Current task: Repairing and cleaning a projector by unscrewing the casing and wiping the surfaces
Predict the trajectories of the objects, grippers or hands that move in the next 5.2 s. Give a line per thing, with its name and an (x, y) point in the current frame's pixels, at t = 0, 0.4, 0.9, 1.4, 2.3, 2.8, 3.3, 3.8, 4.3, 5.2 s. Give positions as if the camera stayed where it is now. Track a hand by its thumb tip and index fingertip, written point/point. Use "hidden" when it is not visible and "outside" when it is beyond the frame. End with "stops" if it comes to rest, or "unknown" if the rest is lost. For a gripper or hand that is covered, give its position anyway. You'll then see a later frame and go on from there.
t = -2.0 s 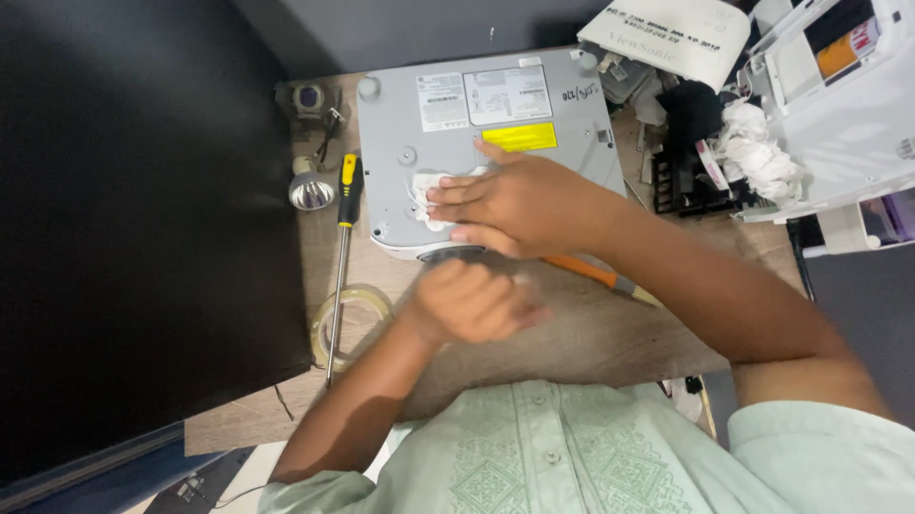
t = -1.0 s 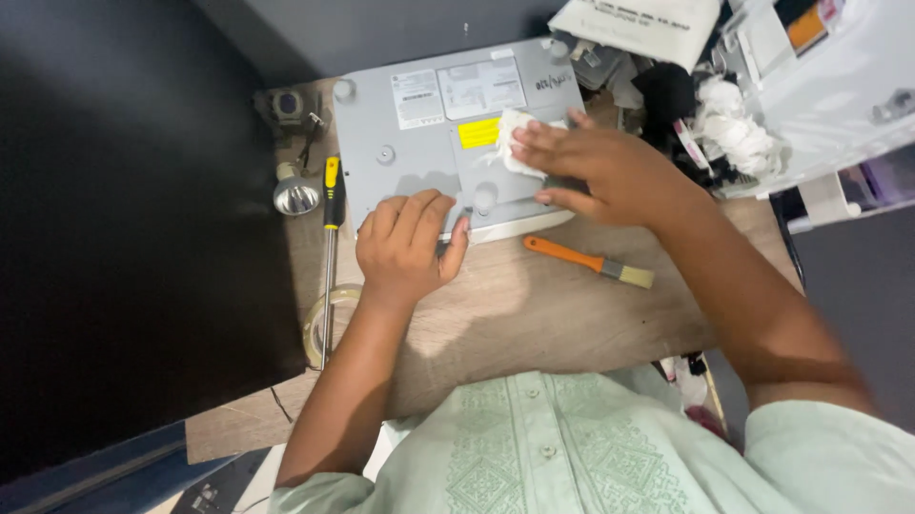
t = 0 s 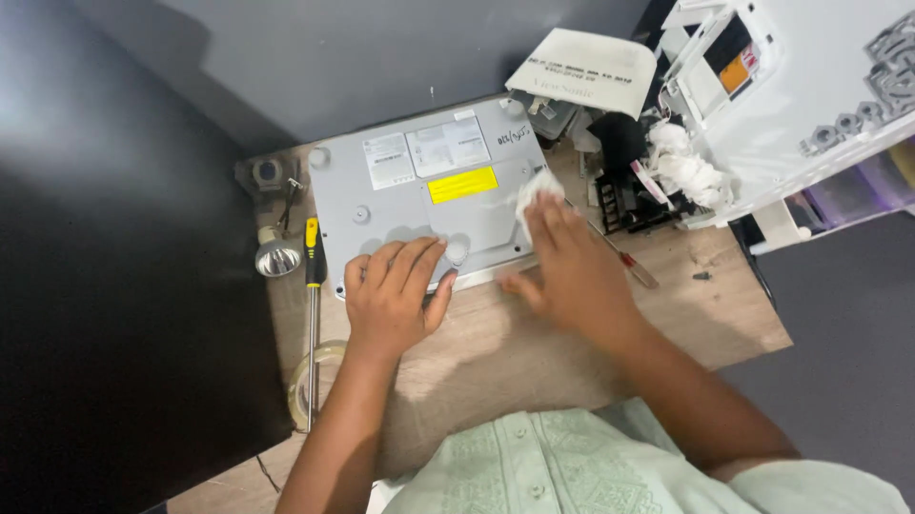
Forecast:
crumpled white tissue: (539, 197) (540, 169) (509, 134) (494, 140) (366, 153) (343, 179) (335, 190) (331, 198) (334, 193) (310, 181)
right hand: (499, 282)/(528, 209) (510, 235)/(533, 177) (478, 182)/(498, 141) (462, 190)/(486, 143) (359, 209)/(362, 163) (330, 241)/(340, 191) (324, 246)/(334, 202) (315, 254)/(331, 214) (314, 261)/(329, 209) (329, 179)/(326, 171)

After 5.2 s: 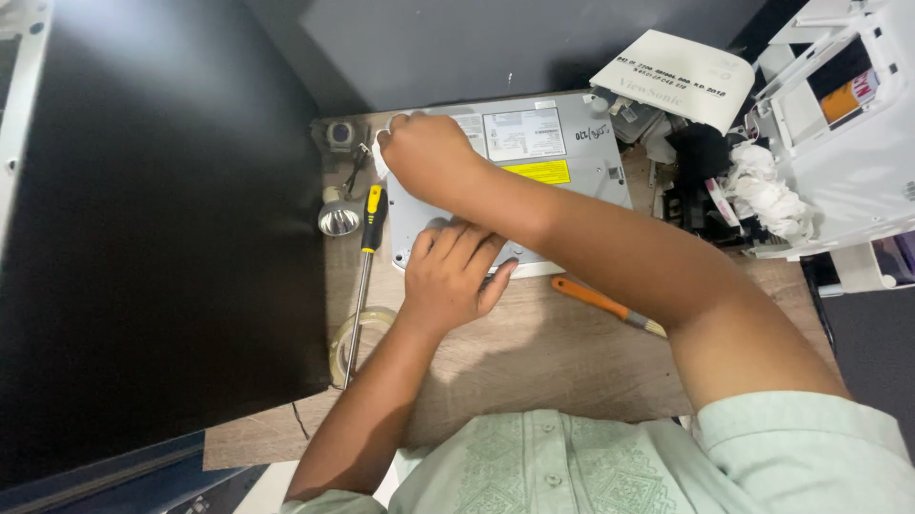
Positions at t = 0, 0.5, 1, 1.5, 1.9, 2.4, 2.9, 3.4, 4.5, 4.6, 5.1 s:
crumpled white tissue: (382, 150) (377, 141) (409, 121) (390, 110) (375, 110) (393, 138) (416, 147) (411, 142) (418, 143) (406, 154) (414, 135)
right hand: (401, 151)/(399, 142) (399, 146)/(389, 146) (414, 150)/(408, 121) (400, 137)/(390, 118) (400, 134)/(380, 119) (417, 158)/(393, 148) (432, 178)/(413, 159) (418, 169)/(406, 145) (394, 206)/(399, 157) (392, 209)/(390, 167) (392, 195)/(403, 143)

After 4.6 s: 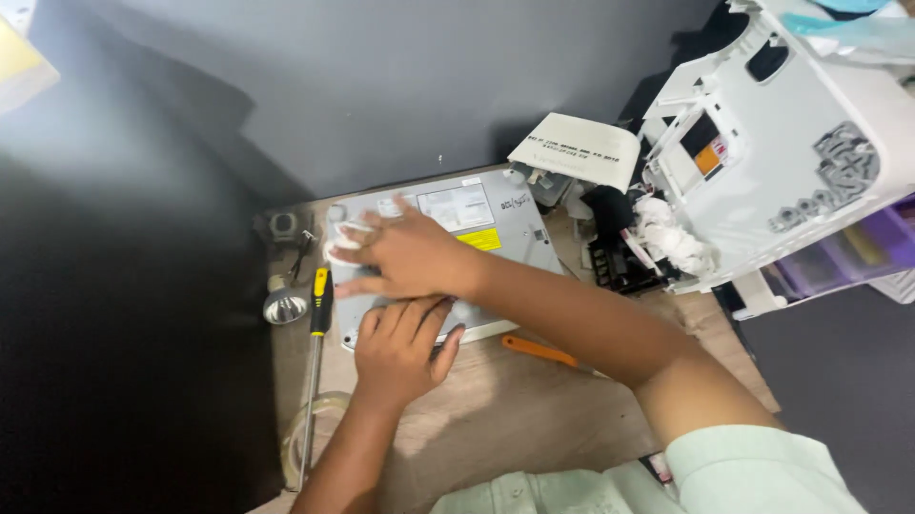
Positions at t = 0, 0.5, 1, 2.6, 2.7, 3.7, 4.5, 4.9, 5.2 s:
crumpled white tissue: (347, 243) (354, 225) (352, 237) (451, 216) (449, 218) (358, 268) (362, 267) (367, 241) (379, 189)
right hand: (337, 297)/(334, 255) (337, 283)/(344, 231) (340, 284)/(344, 238) (442, 244)/(441, 218) (443, 241)/(440, 218) (395, 258)/(349, 272) (380, 250)/(361, 270) (374, 237)/(378, 232) (402, 191)/(376, 189)

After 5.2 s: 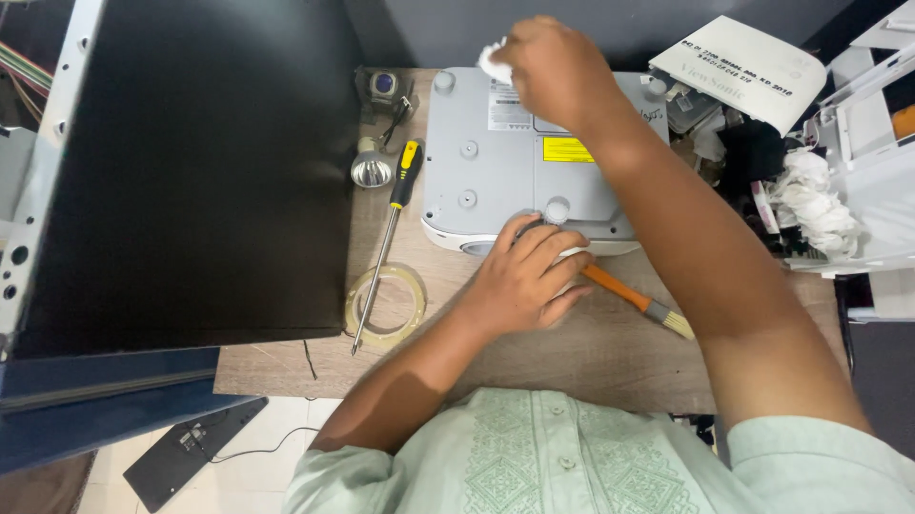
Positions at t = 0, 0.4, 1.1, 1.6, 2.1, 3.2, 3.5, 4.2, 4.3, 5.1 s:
crumpled white tissue: (496, 61) (495, 50) (463, 75) (472, 92) (480, 90) (508, 45) (503, 36) (602, 130) (613, 128) (656, 155)
left hand: (593, 282)/(588, 257) (593, 276)/(588, 254) (594, 281)/(590, 260) (601, 281)/(595, 259) (598, 281)/(595, 260) (580, 286)/(581, 265) (578, 286)/(574, 270) (587, 279)/(589, 260) stops
right hand: (522, 69)/(492, 60) (511, 44)/(481, 37) (472, 83)/(455, 80) (468, 84)/(458, 88) (464, 80)/(461, 75) (493, 29)/(500, 16) (484, 28)/(489, 14) (612, 123)/(590, 124) (621, 124)/(598, 126) (666, 153)/(648, 147)

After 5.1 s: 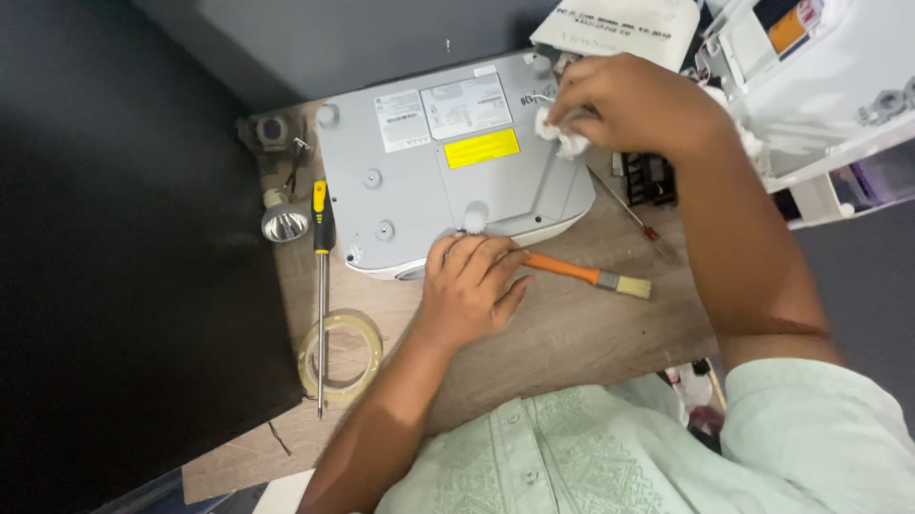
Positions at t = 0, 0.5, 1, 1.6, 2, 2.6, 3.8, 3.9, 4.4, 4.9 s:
crumpled white tissue: (559, 131) (559, 180) (543, 200) (560, 188) (588, 175) (572, 209) (444, 205) (444, 193) (441, 178) (519, 123)
left hand: (527, 271)/(524, 254) (529, 274)/(526, 251) (529, 276)/(526, 251) (528, 276)/(522, 256) (528, 275)/(525, 254) (514, 277)/(505, 267) (446, 249)/(448, 238) (445, 249)/(443, 242) (455, 254)/(420, 233) (456, 254)/(421, 226)
right hand: (568, 127)/(549, 125) (563, 176)/(554, 171) (568, 196)/(552, 190) (585, 189)/(567, 181) (596, 173)/(591, 175) (580, 202)/(575, 200) (446, 188)/(446, 193) (440, 181)/(437, 184) (436, 165)/(435, 182) (516, 118)/(507, 122)

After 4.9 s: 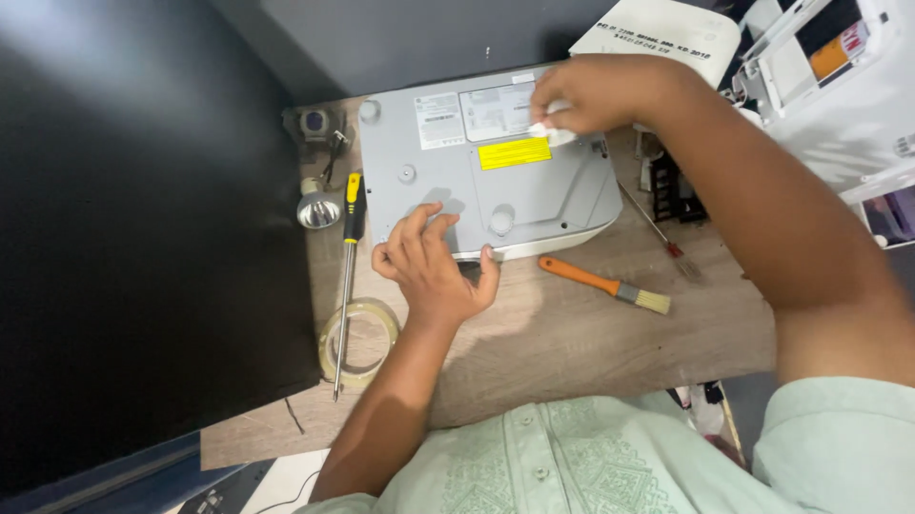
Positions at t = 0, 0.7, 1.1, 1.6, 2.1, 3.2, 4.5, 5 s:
crumpled white tissue: (552, 130) (622, 78) (597, 90) (578, 90) (574, 107) (567, 95) (565, 112) (556, 115)
right hand: (549, 125)/(540, 128) (632, 68)/(620, 70) (595, 88)/(593, 81) (578, 91)/(570, 84) (591, 106)/(566, 95) (573, 97)/(562, 81) (602, 121)/(563, 114) (582, 118)/(556, 119)

